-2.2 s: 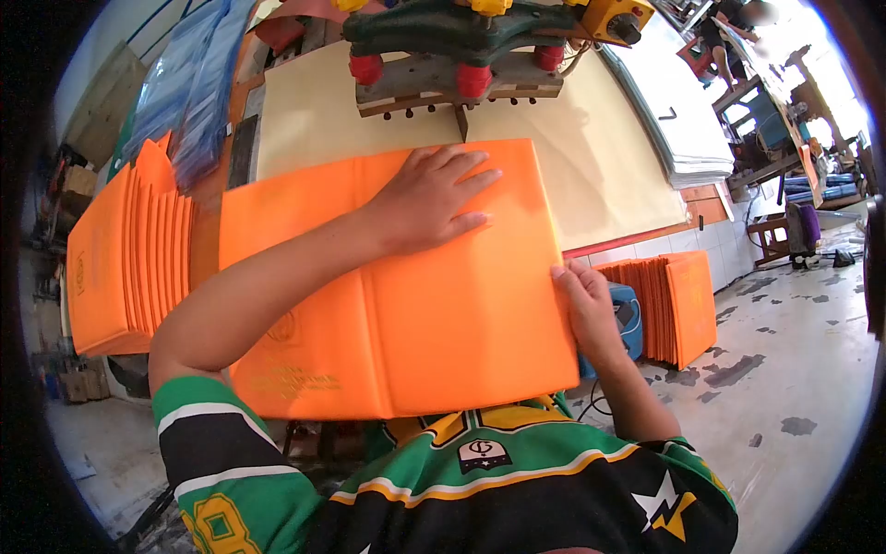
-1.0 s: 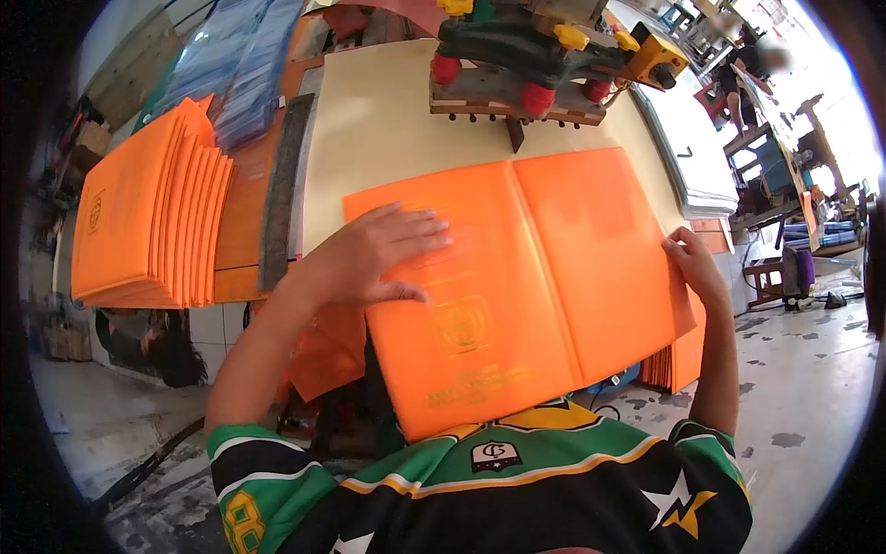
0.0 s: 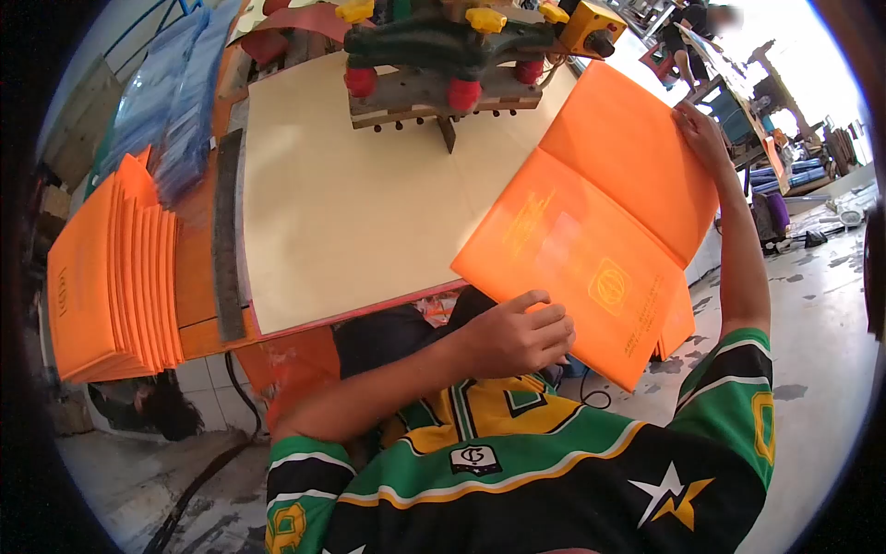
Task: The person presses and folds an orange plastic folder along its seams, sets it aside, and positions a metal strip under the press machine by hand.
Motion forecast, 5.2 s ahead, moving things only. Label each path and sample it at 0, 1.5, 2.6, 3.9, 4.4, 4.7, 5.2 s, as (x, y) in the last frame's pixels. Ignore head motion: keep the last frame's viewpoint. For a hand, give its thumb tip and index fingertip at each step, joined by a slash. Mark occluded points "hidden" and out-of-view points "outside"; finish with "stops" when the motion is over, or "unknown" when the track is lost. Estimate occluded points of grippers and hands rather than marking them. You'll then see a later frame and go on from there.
orange plastic folder: (609, 211) (548, 251) (547, 241) stops
left hand: (552, 350)/(564, 334) (489, 258)/(472, 208) (505, 257)/(477, 203) (477, 230)/(454, 172) unknown
right hand: (675, 111)/(676, 113) (552, 147)/(567, 118) (485, 151)/(493, 113) (466, 155)/(459, 121) stops

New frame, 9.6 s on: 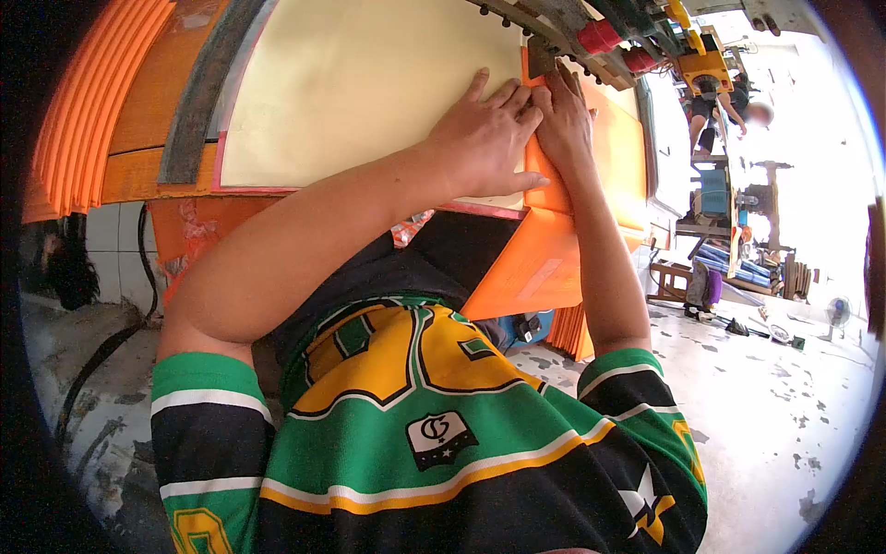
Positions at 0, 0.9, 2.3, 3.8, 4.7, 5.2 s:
orange plastic folder: (565, 213) (567, 215) (588, 226) (591, 223) (577, 204) (575, 207)
right hand: (537, 86)/(544, 61) (533, 89)/(534, 67) (644, 193)/(649, 206) (557, 130)/(562, 96) (544, 100)/(547, 64) (541, 99)/(548, 66)

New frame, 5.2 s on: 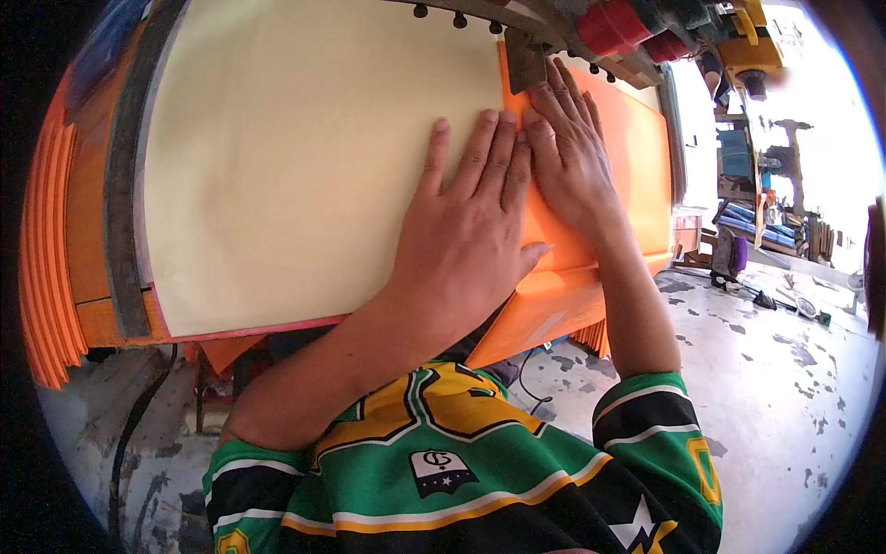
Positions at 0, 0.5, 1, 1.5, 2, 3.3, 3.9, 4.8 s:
orange plastic folder: (583, 265) (580, 264) (582, 267) (579, 264) (579, 267) (609, 257) stops

